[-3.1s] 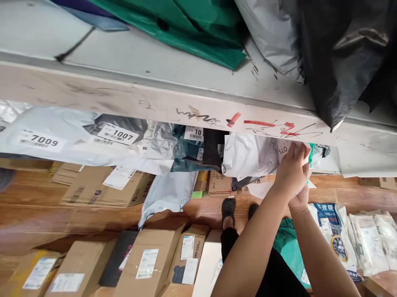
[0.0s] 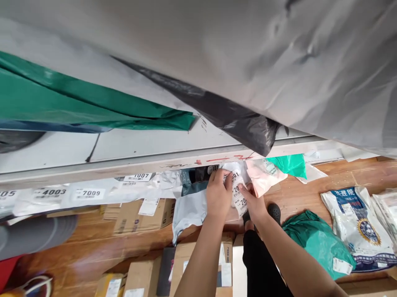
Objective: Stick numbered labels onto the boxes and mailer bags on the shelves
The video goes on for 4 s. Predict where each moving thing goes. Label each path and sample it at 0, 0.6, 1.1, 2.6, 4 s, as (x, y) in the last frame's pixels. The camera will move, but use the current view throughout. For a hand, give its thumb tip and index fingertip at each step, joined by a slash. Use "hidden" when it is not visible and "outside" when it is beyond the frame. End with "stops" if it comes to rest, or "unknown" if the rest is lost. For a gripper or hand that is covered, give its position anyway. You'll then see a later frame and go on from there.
strip of numbered labels: (239, 195) (275, 220) (265, 197) (271, 234) (282, 183)
pale pink mailer bag: (263, 176) (263, 176) (264, 172) (268, 177) (257, 191)
white label numbered 2002: (238, 190) (274, 217) (262, 187) (252, 179) hidden
left hand: (230, 174)/(231, 178) (240, 190)/(241, 181) (257, 185)/(248, 176) (253, 180)/(244, 174) (254, 183)/(256, 189)
right hand: (238, 186)/(239, 186) (273, 209)/(274, 211) (266, 183)/(263, 190) (272, 224)/(263, 231) (288, 175)/(279, 179)

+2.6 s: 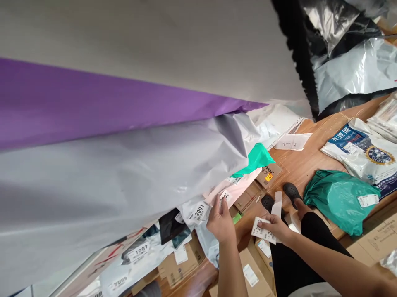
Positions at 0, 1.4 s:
strip of numbered labels: (264, 229) (243, 190)
pale pink mailer bag: (236, 186) (230, 207)
left hand: (223, 199)/(217, 196) (223, 202)/(229, 205)
right hand: (257, 224)/(260, 228) (242, 182)/(243, 184)

